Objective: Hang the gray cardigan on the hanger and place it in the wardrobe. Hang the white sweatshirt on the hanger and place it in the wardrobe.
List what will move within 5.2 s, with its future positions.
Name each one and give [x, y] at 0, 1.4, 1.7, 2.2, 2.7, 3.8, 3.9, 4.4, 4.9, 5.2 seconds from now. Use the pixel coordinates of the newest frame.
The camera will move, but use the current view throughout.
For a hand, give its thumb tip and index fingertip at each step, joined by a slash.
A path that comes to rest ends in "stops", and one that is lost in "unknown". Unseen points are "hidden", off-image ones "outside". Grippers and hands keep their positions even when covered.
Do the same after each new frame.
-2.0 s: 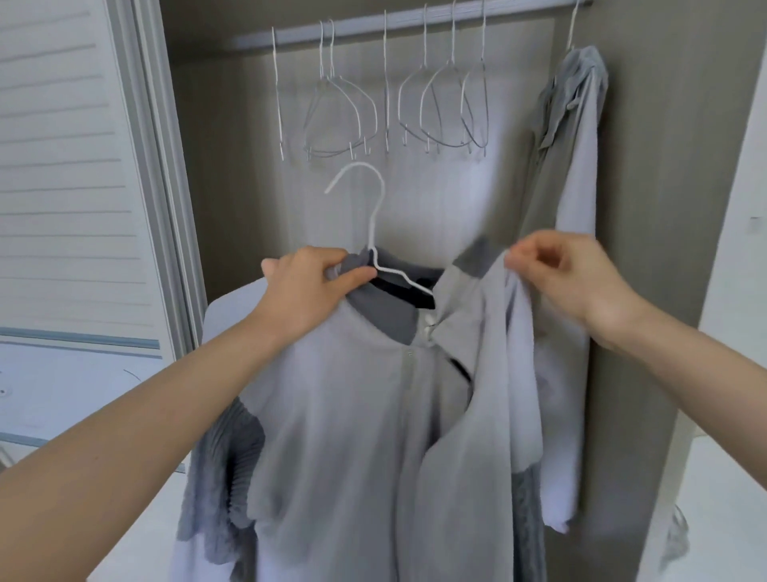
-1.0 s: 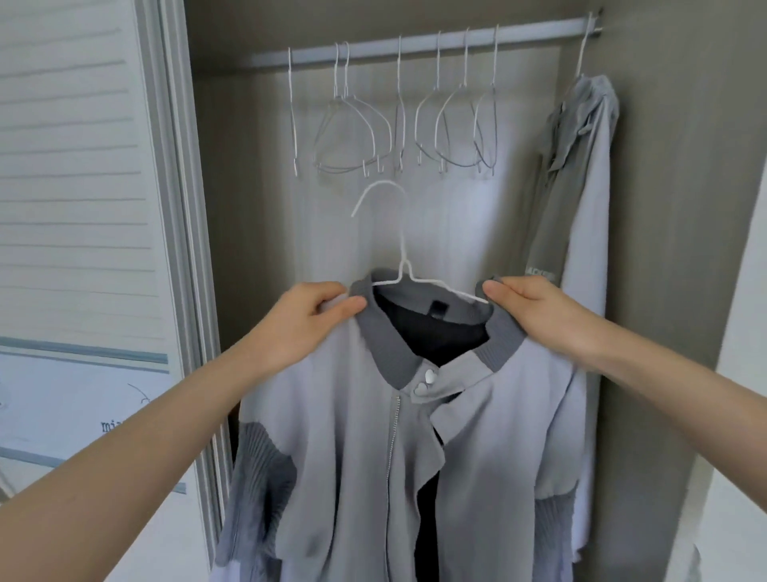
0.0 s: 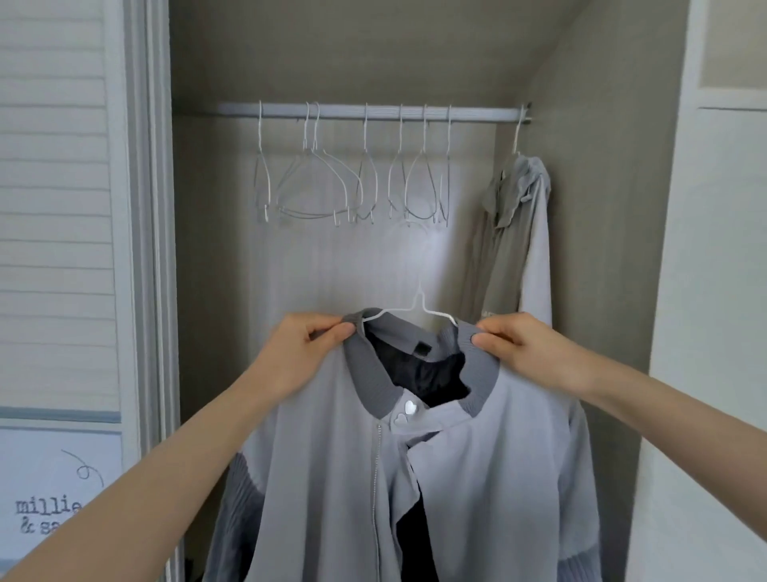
gray cardigan: [413, 462] [527, 335] [494, 300] [474, 262] [473, 276] outside stops
white wire hanger: [419, 308] [489, 171] [500, 130] [485, 126] [481, 156] hidden hidden hidden hidden hidden
left hand: [350, 324]/[365, 324] [620, 346]/[523, 231] [490, 387]/[482, 277] [451, 288]/[452, 241] [484, 344]/[472, 274] outside outside unknown
right hand: [472, 337]/[496, 356] [531, 185]/[526, 195] [510, 151]/[515, 158] [489, 146]/[495, 148] [490, 177]/[493, 180] outside/[299, 581] outside unknown

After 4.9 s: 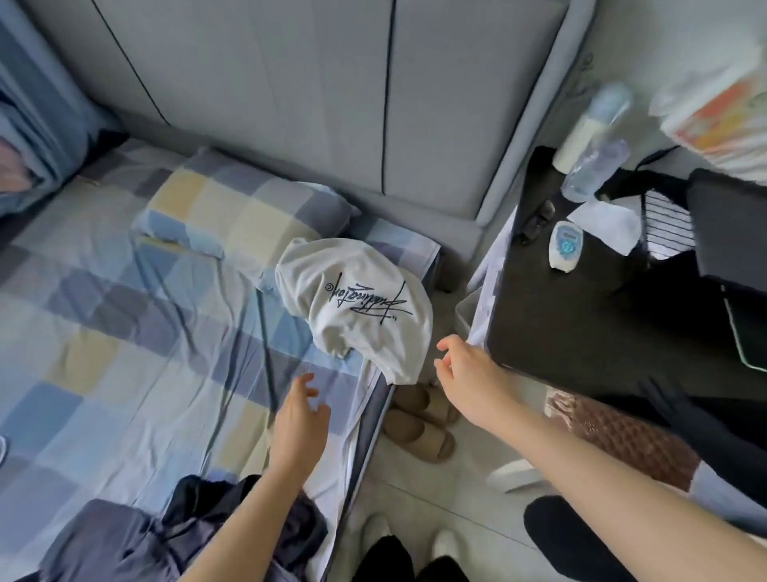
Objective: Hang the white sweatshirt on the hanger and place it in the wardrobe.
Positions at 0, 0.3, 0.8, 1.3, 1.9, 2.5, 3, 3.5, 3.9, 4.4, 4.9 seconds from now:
white sweatshirt: [357, 306] [357, 306] [356, 296] [353, 301] [330, 304] [427, 496] hidden hidden hidden hidden hidden
left hand: [319, 401]/[313, 375] [327, 372]/[319, 358] [343, 349]/[340, 326] [341, 378]/[340, 376] [249, 334]/[255, 335] [332, 164]/[261, 195] unknown
right hand: [438, 355]/[439, 343] [394, 358]/[400, 361] [385, 368]/[397, 358] [392, 369]/[396, 363] [371, 320]/[370, 327] outside unknown

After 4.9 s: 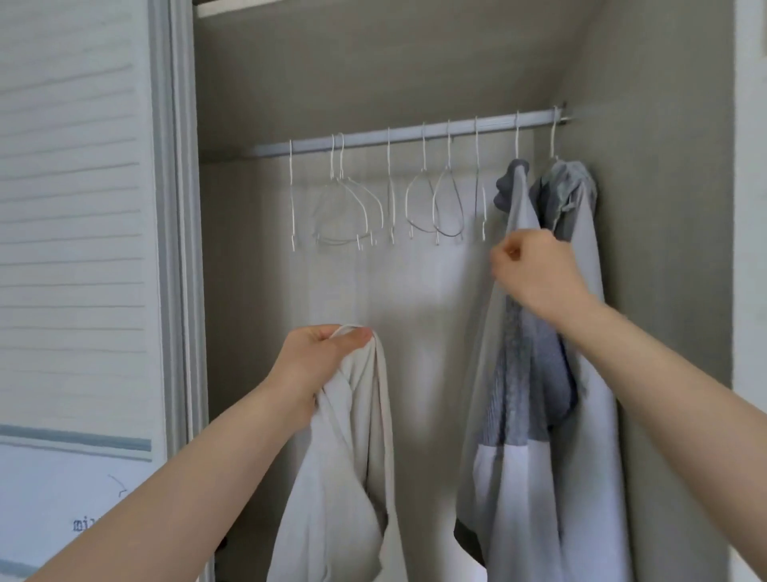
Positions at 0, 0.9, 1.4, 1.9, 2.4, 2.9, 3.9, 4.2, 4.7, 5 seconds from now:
white sweatshirt: [342, 468] [351, 389] [328, 396] [314, 532] outside outside outside outside outside outside
white wire hanger: [478, 180] [471, 171] [476, 162] [510, 246] [438, 369] [389, 445] [377, 334] [336, 334] [330, 406] [405, 425]
left hand: [372, 336]/[370, 349] [366, 311]/[343, 332] [348, 319]/[325, 340] [328, 374]/[302, 395] [306, 421]/[291, 442] [356, 410]/[339, 425] [385, 321]/[362, 366] [342, 323]/[340, 348] [337, 393]/[328, 402] [420, 415]/[399, 426]
right hand: [500, 250]/[500, 271] [467, 153]/[467, 187] [467, 160]/[469, 158] [498, 244]/[492, 254] [557, 408]/[525, 424] [470, 499]/[452, 514] [471, 562]/[444, 532] outside [524, 491]/[525, 493] [478, 433]/[465, 439]

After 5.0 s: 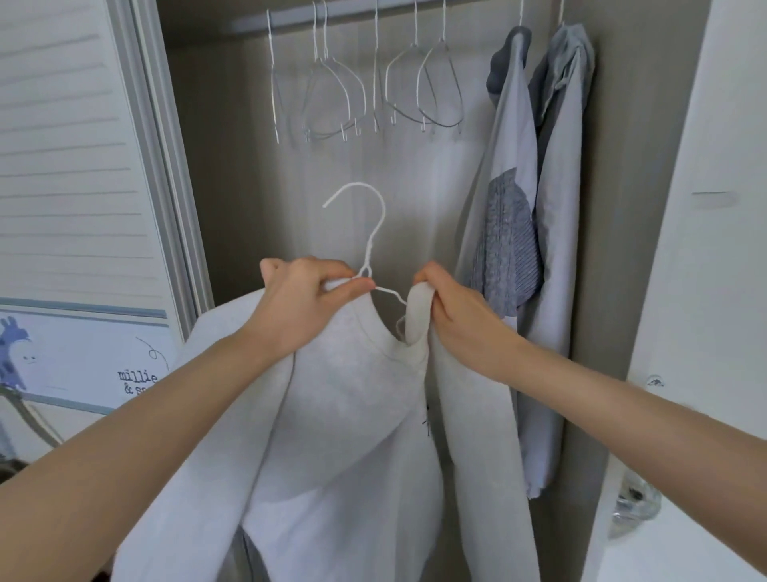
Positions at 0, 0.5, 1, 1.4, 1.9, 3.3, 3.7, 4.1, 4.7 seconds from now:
white sweatshirt: [342, 432] [375, 431] [362, 430] [362, 429] [363, 405] [419, 236] [436, 197] [450, 198] [452, 257]
white wire hanger: [366, 286] [401, 250] [393, 250] [362, 249] [348, 220] [459, 6] [467, 2] [461, 32] [452, 38]
left hand: [375, 274]/[362, 288] [284, 276]/[265, 307] [287, 262]/[263, 297] [280, 273]/[251, 301] [280, 250]/[255, 281] [409, 220]/[410, 193] [427, 184]/[427, 167] [441, 199]/[439, 179] [435, 288]/[434, 286]
right hand: [430, 294]/[418, 299] [477, 294]/[476, 295] [476, 319]/[469, 327] [487, 313]/[482, 309] [470, 270]/[462, 306] [467, 23]/[460, 29] [471, 19]/[476, 22] [472, 46]/[465, 58] [454, 188]/[454, 144]

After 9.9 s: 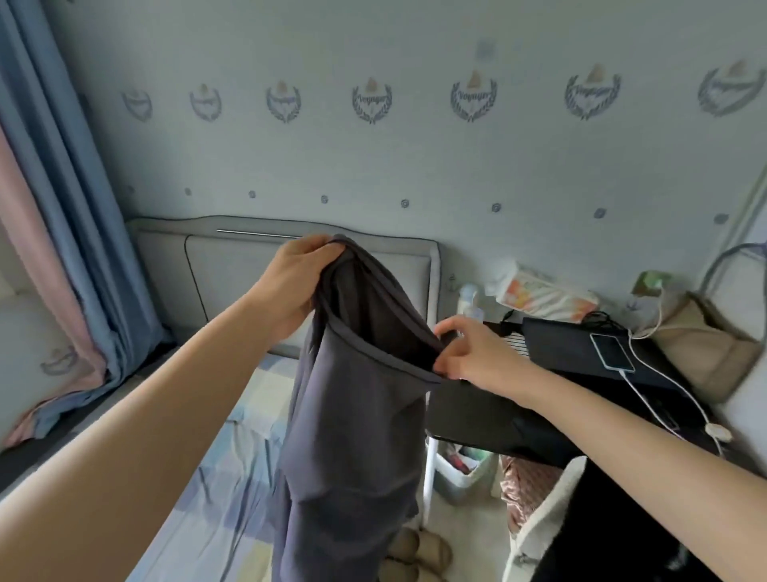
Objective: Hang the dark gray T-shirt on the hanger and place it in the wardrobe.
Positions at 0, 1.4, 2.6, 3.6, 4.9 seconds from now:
dark gray T-shirt: [354, 420] outside outside outside outside
left hand: [344, 249]/[358, 255] outside outside outside outside
right hand: [438, 373]/[432, 345] outside outside outside outside

